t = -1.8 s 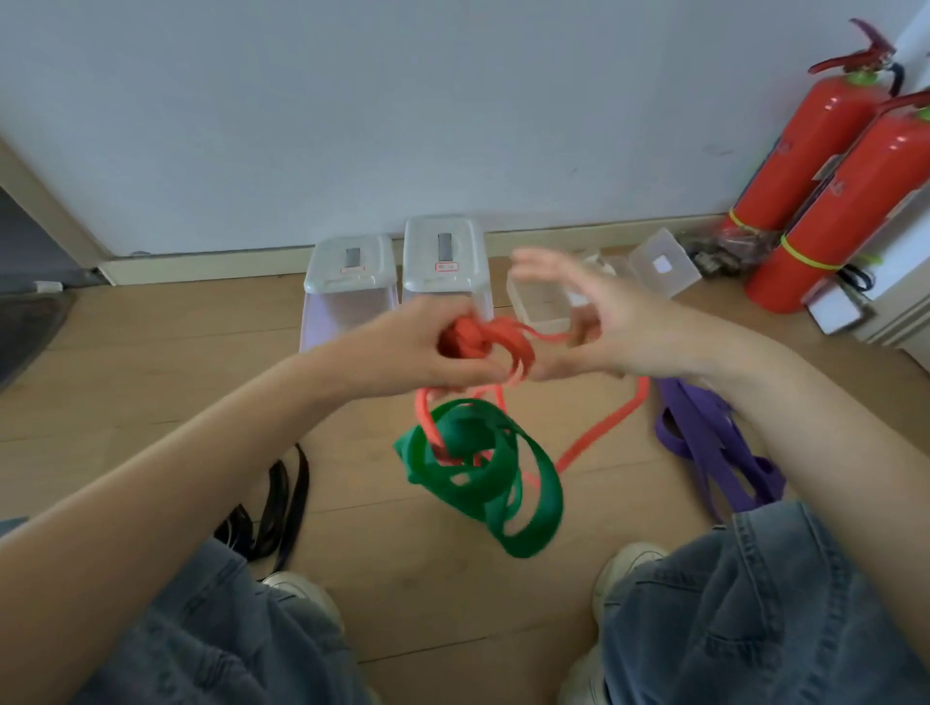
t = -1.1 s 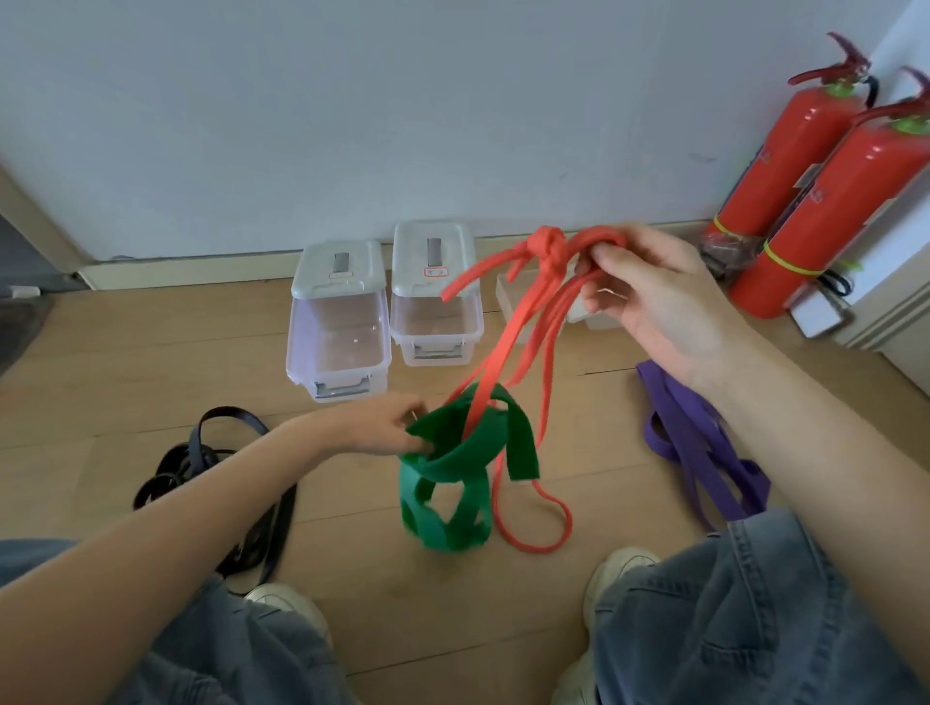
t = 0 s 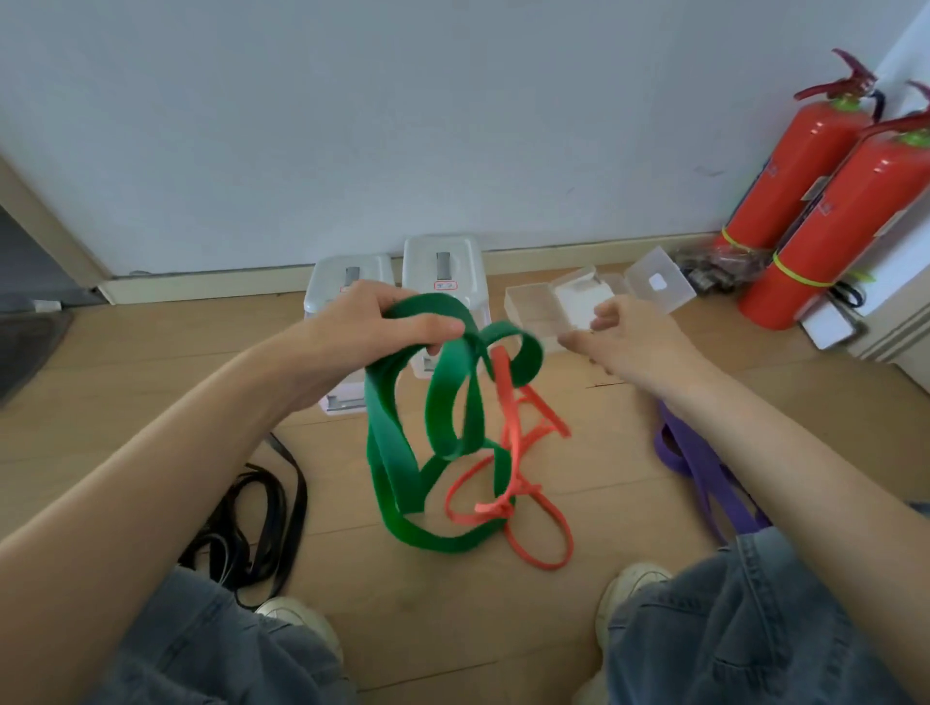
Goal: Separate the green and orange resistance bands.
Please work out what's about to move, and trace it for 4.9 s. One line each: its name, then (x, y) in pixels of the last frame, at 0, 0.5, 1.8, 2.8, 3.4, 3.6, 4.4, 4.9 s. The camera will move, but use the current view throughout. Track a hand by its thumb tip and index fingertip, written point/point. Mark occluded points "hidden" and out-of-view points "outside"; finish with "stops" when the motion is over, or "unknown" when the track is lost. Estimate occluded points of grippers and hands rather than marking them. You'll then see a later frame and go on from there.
green resistance band: (436, 407) (453, 399) (469, 410) (461, 366) (528, 430) (543, 431) (523, 425) (503, 529)
orange resistance band: (511, 465) (493, 529) (485, 528) (467, 528) (449, 539) (460, 521) (457, 520) (434, 490)
left hand: (476, 336)/(436, 360) (473, 370)/(468, 375) (445, 426)/(463, 394) (438, 390)/(450, 383) (485, 463)/(490, 419) (463, 443)/(457, 413) (472, 454)/(470, 427) (477, 354)/(464, 367)
right hand: (552, 331)/(572, 322) (503, 407)/(500, 311) (529, 302)/(533, 277) (591, 262)/(594, 240) (545, 339)/(545, 318) (561, 324)/(563, 304) (553, 312)/(542, 307) (431, 487)/(436, 480)

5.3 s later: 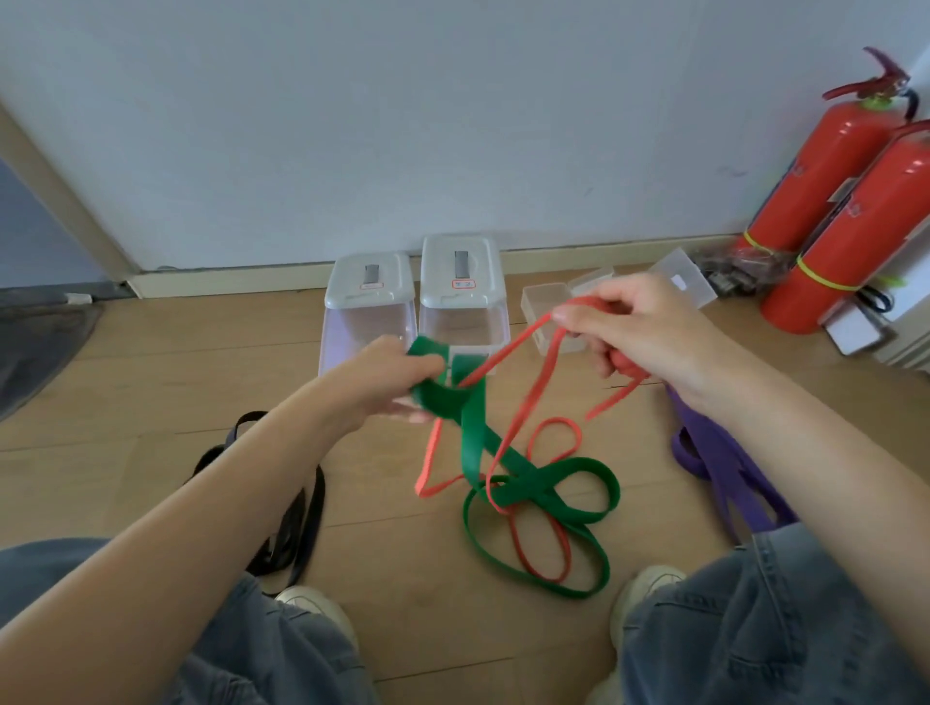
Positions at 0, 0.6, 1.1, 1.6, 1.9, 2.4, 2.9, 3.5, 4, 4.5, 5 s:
green resistance band: (516, 480) (484, 535) (484, 535) (484, 535) (484, 535) (484, 535) (484, 535) (499, 537) (460, 441) (481, 371) (424, 373)
orange resistance band: (545, 385) (512, 360) (541, 416) (512, 439) (502, 437) (517, 453) (599, 447) (587, 486) (607, 473) (578, 490) (598, 519)
left hand: (441, 377)/(437, 388) (490, 395)/(480, 414) (510, 456)/(527, 447) (509, 336)/(513, 342) (510, 416)/(521, 411) (542, 347)/(532, 364) (500, 412)/(493, 434) (524, 446)/(532, 417) (491, 416)/(476, 373) (514, 318)/(501, 266) (440, 260)/(434, 230)
right hand: (549, 304)/(554, 325) (587, 333)/(598, 327) (576, 300)/(565, 312) (564, 415)/(548, 319) (554, 332)/(555, 344) (545, 429)/(526, 339) (586, 314)/(584, 333) (538, 355)/(556, 365) (593, 330)/(588, 328) (538, 408)/(514, 402) (618, 394)/(602, 406)

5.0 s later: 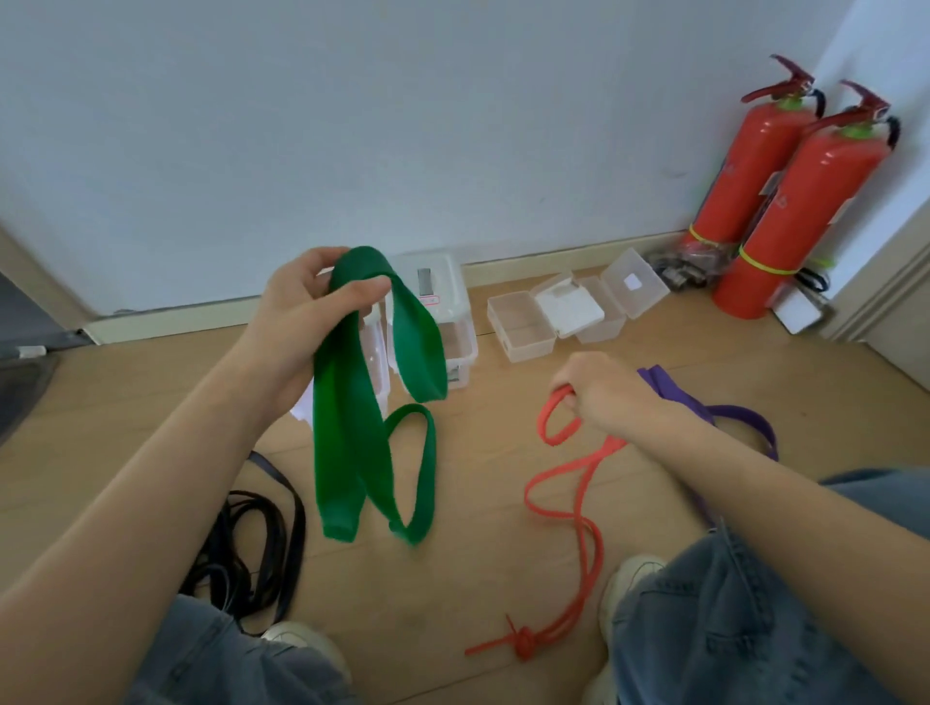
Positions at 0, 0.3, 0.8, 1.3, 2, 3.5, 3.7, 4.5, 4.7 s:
green resistance band: (363, 392) (423, 501) (430, 560) (422, 534) (424, 544) (432, 517) (409, 537) (424, 537) (419, 536)
orange resistance band: (574, 516) (570, 510) (563, 552) (550, 571) (568, 456) stops
left hand: (384, 283)/(376, 255) (433, 407)/(403, 403) (432, 545)/(397, 492) (450, 538)/(444, 537) (461, 483)/(441, 467) (426, 536)/(398, 526) (407, 579)/(403, 574) (422, 490)/(401, 478) (405, 478)/(384, 464)
right hand: (576, 393)/(562, 406) (563, 405)/(560, 422) (553, 510)/(588, 473) (536, 532)/(528, 497) (509, 495)/(499, 437) (435, 521)/(455, 482) (412, 546)/(412, 506) (428, 480)/(428, 473) (459, 474)/(457, 473)

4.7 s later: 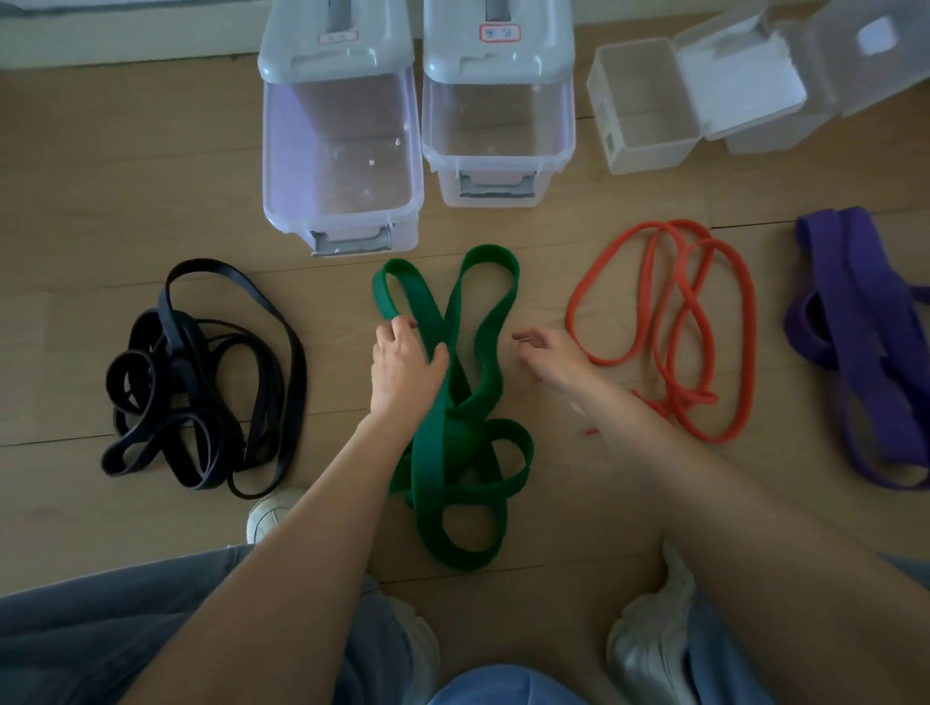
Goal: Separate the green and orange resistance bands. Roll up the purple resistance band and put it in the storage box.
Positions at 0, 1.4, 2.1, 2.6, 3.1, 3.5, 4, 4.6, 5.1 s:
purple resistance band: (865, 337) (915, 324) (851, 425) outside (653, 443) (715, 333) (647, 375) (817, 211) (658, 385)
left hand: (438, 342)/(409, 317) (873, 386)/(861, 251) outside outside outside (761, 438)/(774, 399) unknown
right hand: (513, 342)/(509, 335) (913, 313)/(929, 276) outside unknown

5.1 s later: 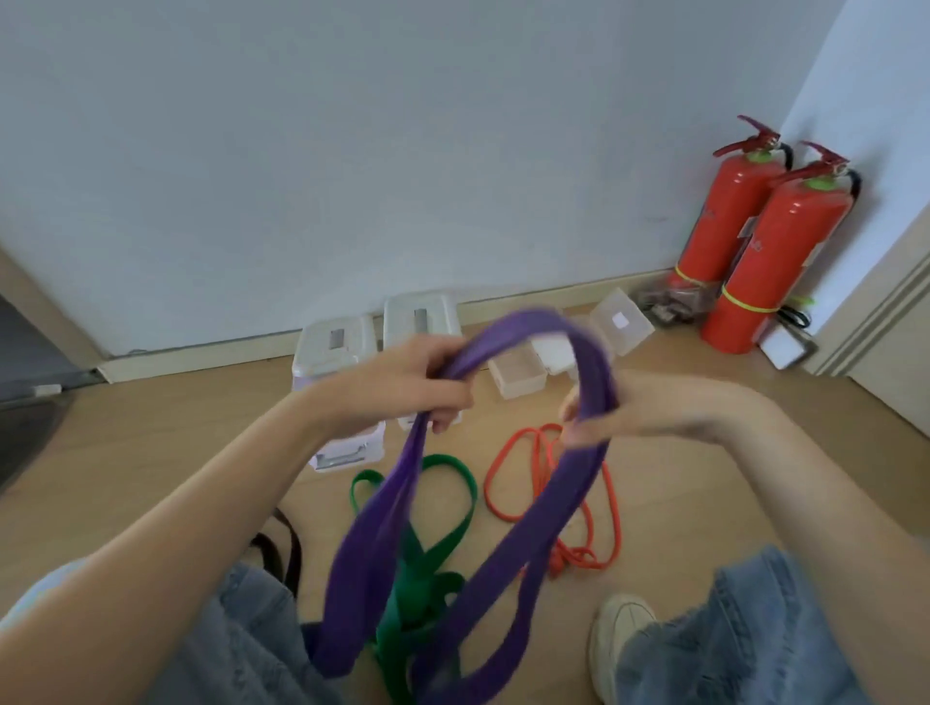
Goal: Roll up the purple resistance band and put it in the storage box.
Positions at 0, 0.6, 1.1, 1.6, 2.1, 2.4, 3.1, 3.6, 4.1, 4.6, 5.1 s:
purple resistance band: (494, 494) (507, 476) (484, 485) (497, 437) (500, 452) (518, 446) (511, 444) (523, 442) (486, 479) (504, 478) (530, 460)
left hand: (467, 400)/(466, 389) (473, 498)/(472, 483) (482, 405)/(483, 401) (451, 397)/(455, 385) (466, 452)/(473, 433) (454, 482)/(480, 445) (412, 457)/(398, 404) (445, 448)/(440, 436) (485, 419)/(475, 411) (494, 400)/(491, 392) (479, 360)/(483, 382)
right hand: (567, 446)/(565, 430) (502, 378)/(499, 369) (474, 460)/(468, 413) (504, 434)/(496, 383) (520, 351)/(503, 339) (581, 355)/(565, 335) (540, 357)/(518, 353) (541, 344)/(536, 321) (481, 435)/(481, 388) (484, 451)/(477, 378) (487, 374)/(495, 363)

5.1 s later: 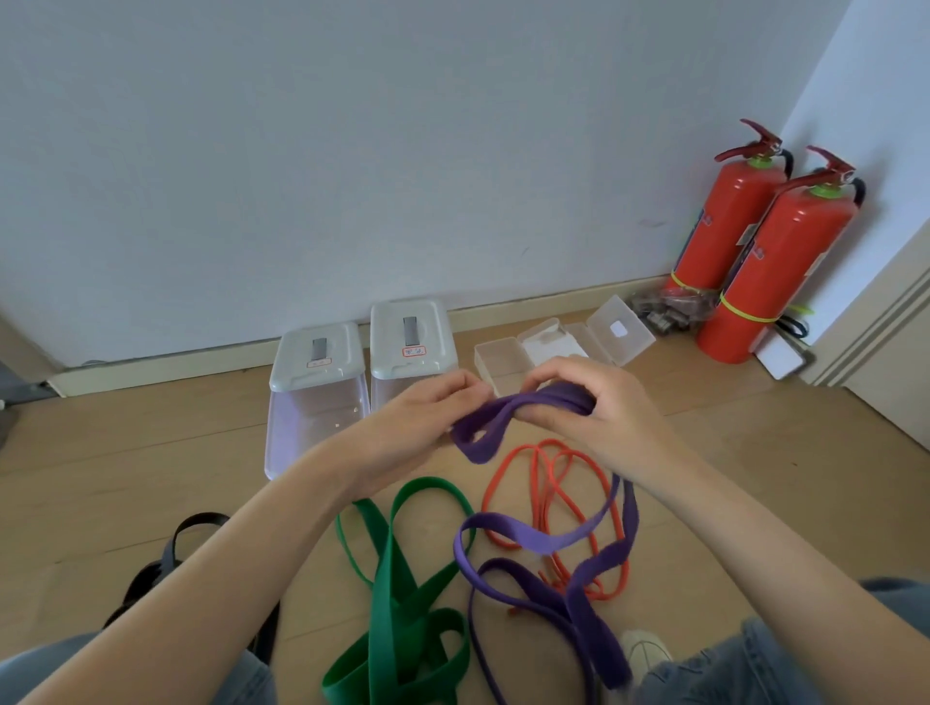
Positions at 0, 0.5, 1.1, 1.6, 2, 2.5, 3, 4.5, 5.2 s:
purple resistance band: (559, 516) (564, 536) (544, 559) (542, 577) (549, 560) (542, 573) (527, 535) (526, 513) (524, 500)
left hand: (495, 393)/(499, 418) (498, 409)/(480, 393) (484, 478)/(505, 448) (491, 505)/(516, 487) (491, 432)/(508, 416) (493, 488)/(508, 457) (490, 391)/(495, 376) (497, 452)/(501, 412) (503, 433)/(496, 384)
right hand: (507, 412)/(515, 397) (503, 398)/(502, 386) (483, 464)/(482, 442) (480, 491)/(477, 471) (476, 444)/(504, 407) (487, 483)/(469, 451) (493, 423)/(505, 387) (500, 442)/(489, 411) (506, 419)/(510, 377)

